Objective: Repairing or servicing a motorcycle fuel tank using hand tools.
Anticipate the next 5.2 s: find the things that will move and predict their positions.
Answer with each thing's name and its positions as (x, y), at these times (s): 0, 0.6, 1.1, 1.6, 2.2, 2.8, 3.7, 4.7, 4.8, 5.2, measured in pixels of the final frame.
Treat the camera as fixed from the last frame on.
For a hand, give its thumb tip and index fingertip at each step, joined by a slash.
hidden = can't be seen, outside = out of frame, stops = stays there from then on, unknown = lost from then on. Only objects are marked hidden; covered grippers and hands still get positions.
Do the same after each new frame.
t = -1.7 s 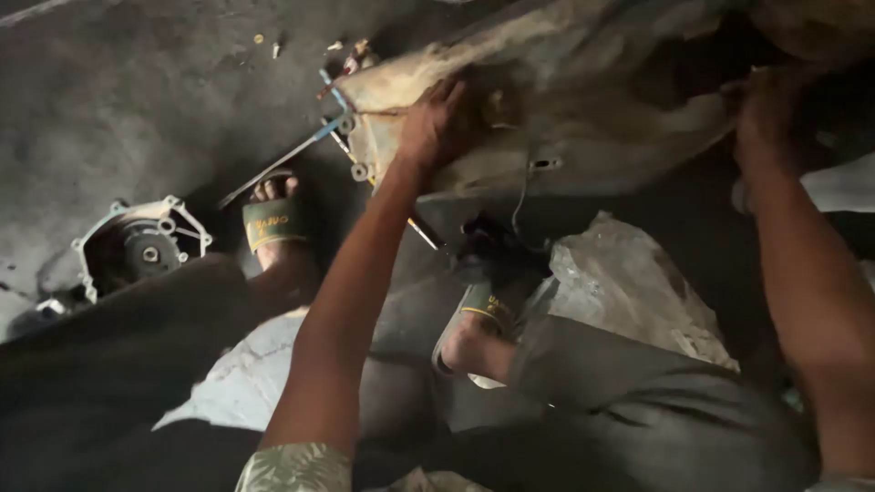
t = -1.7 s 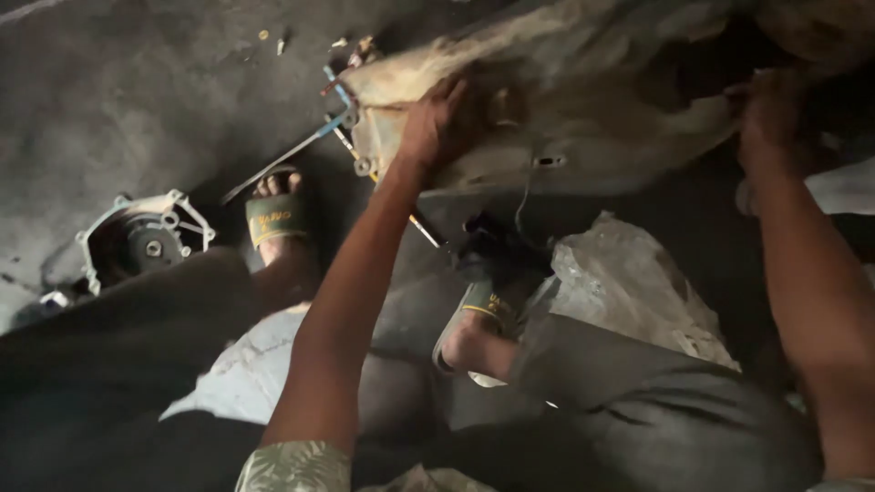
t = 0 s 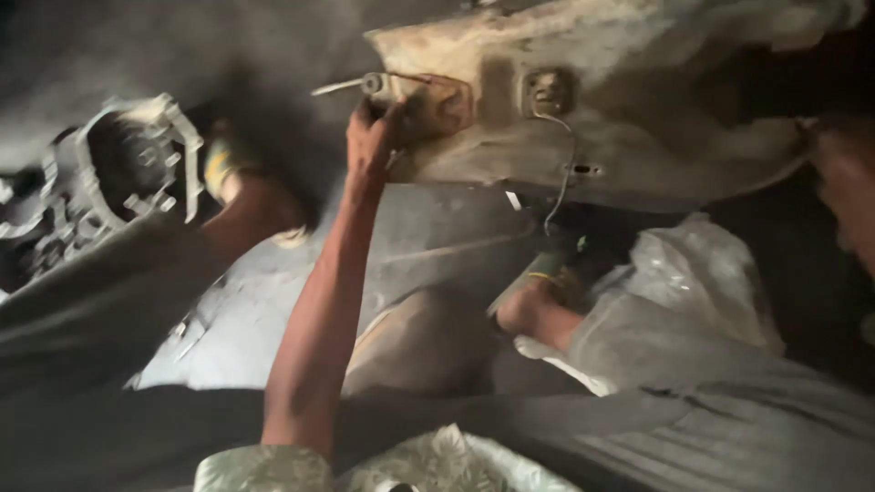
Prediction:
dirty metal motorcycle fuel tank: (608, 93) (496, 125) (498, 97) (479, 91) (471, 73) (491, 58) (497, 64) (483, 64) (483, 59) (505, 56)
small metal spanner: hidden (632, 76) (640, 34) (565, 60) (464, 95) (455, 77) (443, 80) hidden hidden hidden
left hand: (401, 99)/(394, 98) (343, 209)/(329, 212) (352, 192)/(331, 199) (399, 153)/(387, 104) (377, 104)/(382, 57) (443, 121)/(405, 29) (439, 116)/(415, 44) (423, 110)/(413, 58) (426, 111)/(415, 56) (414, 106)/(421, 55)
right hand: (843, 135)/(843, 135) (651, 68)/(656, 70) (646, 46)/(658, 26) unknown

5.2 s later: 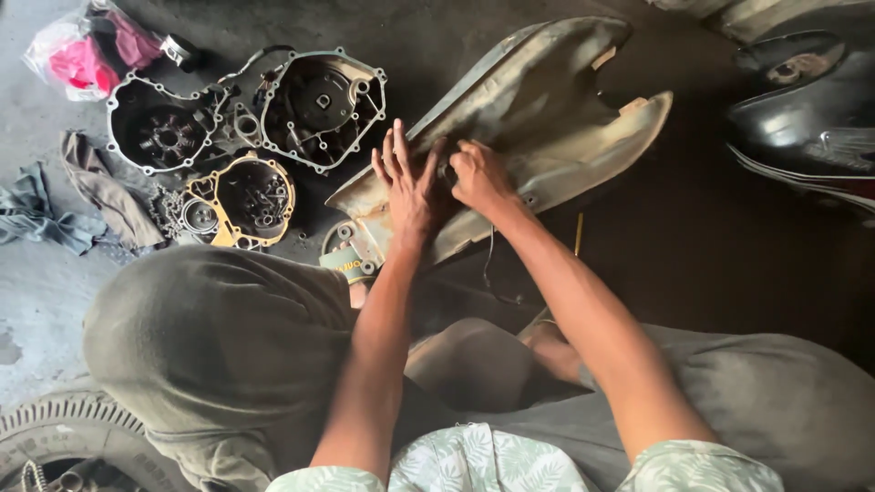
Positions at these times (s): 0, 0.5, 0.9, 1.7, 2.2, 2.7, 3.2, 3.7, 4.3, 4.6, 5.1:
left hand: (431, 177)/(440, 135) (436, 181)/(438, 138) (453, 188)/(442, 141) (450, 182)/(437, 145) (434, 176)/(439, 161) (440, 181)/(442, 164) (440, 185)/(438, 158) (445, 185)/(441, 165) (434, 182)/(434, 162) (445, 191)/(427, 151) (439, 187)/(423, 151)
right hand: (462, 173)/(458, 162) (456, 176)/(455, 168) (456, 175)/(456, 163) (452, 169)/(450, 157) (453, 167)/(443, 152) (448, 172)/(444, 163) (443, 173)/(442, 150) (448, 171)/(440, 160) (440, 172)/(444, 155) (447, 178)/(432, 158) (443, 177)/(441, 158)

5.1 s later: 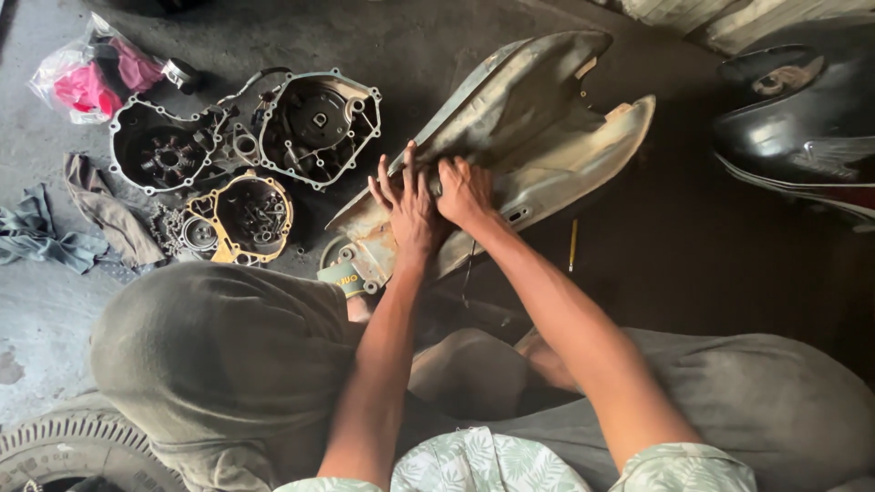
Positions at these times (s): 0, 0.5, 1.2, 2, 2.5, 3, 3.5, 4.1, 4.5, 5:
dirty metal motorcycle fuel tank: (505, 146) (500, 150) (519, 171) (509, 173) (507, 174) (511, 171) (514, 170) (519, 157) (517, 158) (511, 151)
left hand: (444, 197)/(426, 163) (440, 186)/(435, 168) (457, 202)/(447, 181) (455, 216)/(439, 186) (441, 209)/(435, 184) (450, 200)/(438, 182) (453, 204)/(441, 183) (461, 194)/(452, 178) (463, 201)/(455, 182) (458, 187)/(449, 181)
right hand: (448, 187)/(444, 168) (604, 129)/(605, 105) (648, 466)/(650, 467) outside unknown

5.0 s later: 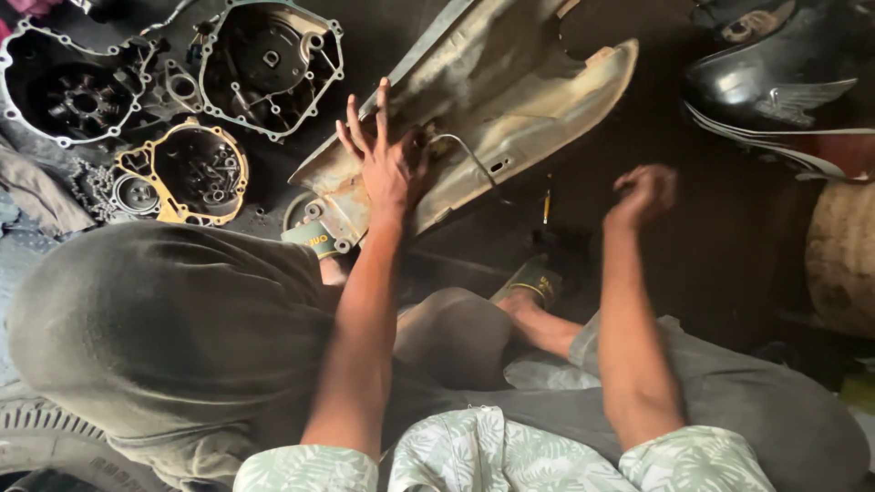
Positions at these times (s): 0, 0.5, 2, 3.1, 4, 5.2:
small metal spanner: hidden hidden (477, 130) (459, 139) (447, 141) (435, 138)
left hand: (430, 142)/(420, 135) (417, 153)/(418, 146) (421, 143)/(424, 114) (437, 143)/(433, 115) (428, 142)/(425, 126) (431, 141)/(428, 127)
right hand: (637, 174)/(642, 173) (456, 187)/(447, 187) (473, 128)/(467, 122) (454, 144)/(454, 135) (451, 147)/(448, 136) (445, 155)/(447, 135)

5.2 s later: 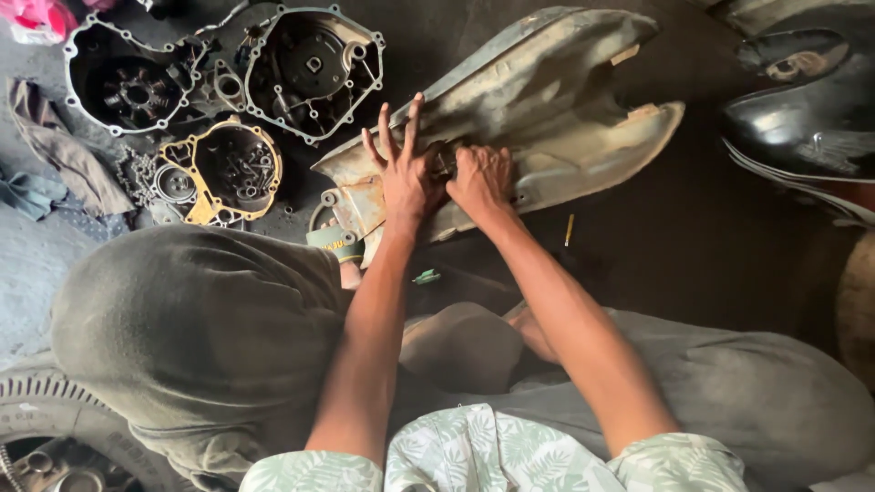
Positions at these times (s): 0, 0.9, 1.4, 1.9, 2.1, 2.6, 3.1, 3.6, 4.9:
dirty metal motorcycle fuel tank: (514, 127) (517, 120) stops
small metal spanner: (448, 160) (456, 151) (452, 151) (453, 152) (451, 152) (452, 152) (455, 147) (463, 142) (452, 148)
right hand: (456, 178)/(461, 160) (462, 169)/(464, 155) (464, 164)/(468, 150) (463, 170)/(464, 155) (460, 172)/(462, 156) (461, 167)/(467, 148) (466, 159)/(462, 146) (473, 153)/(467, 143) (457, 168)/(462, 153)

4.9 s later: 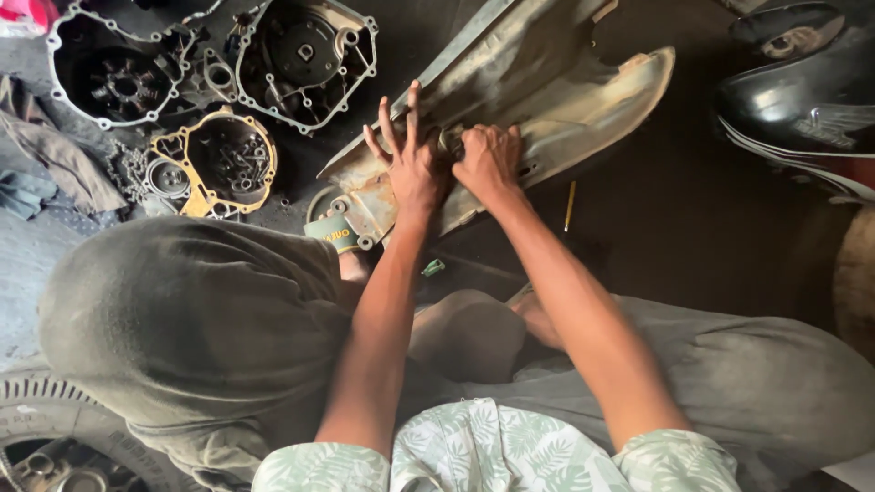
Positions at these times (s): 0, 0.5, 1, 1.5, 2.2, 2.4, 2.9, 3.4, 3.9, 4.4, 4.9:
dirty metal motorcycle fuel tank: (514, 100) (511, 105) (516, 108) (515, 111) (523, 109) (522, 109) (521, 112) (521, 109) (527, 111) (539, 107) (539, 100)
small metal spanner: (453, 142) (453, 145) (453, 149) (455, 150) (480, 138) (477, 142) (478, 143) (481, 139) (487, 144) (486, 146) (495, 126)
left hand: (444, 146)/(443, 129) (446, 152)/(441, 132) (445, 153)/(447, 137) (444, 156)/(453, 131) (445, 161)/(457, 139) (449, 161)/(455, 138) (446, 161)/(455, 139) (450, 160)/(456, 137) (455, 163)/(455, 141) stops
right hand: (460, 161)/(464, 146) (468, 162)/(465, 149) (465, 162)/(469, 153) (468, 162)/(473, 153) (491, 151)/(482, 144) (486, 156)/(481, 142) (482, 154)/(482, 143) (482, 140)/(483, 135) (487, 148)/(483, 138) (486, 149)/(483, 139) (488, 134)/(486, 126)

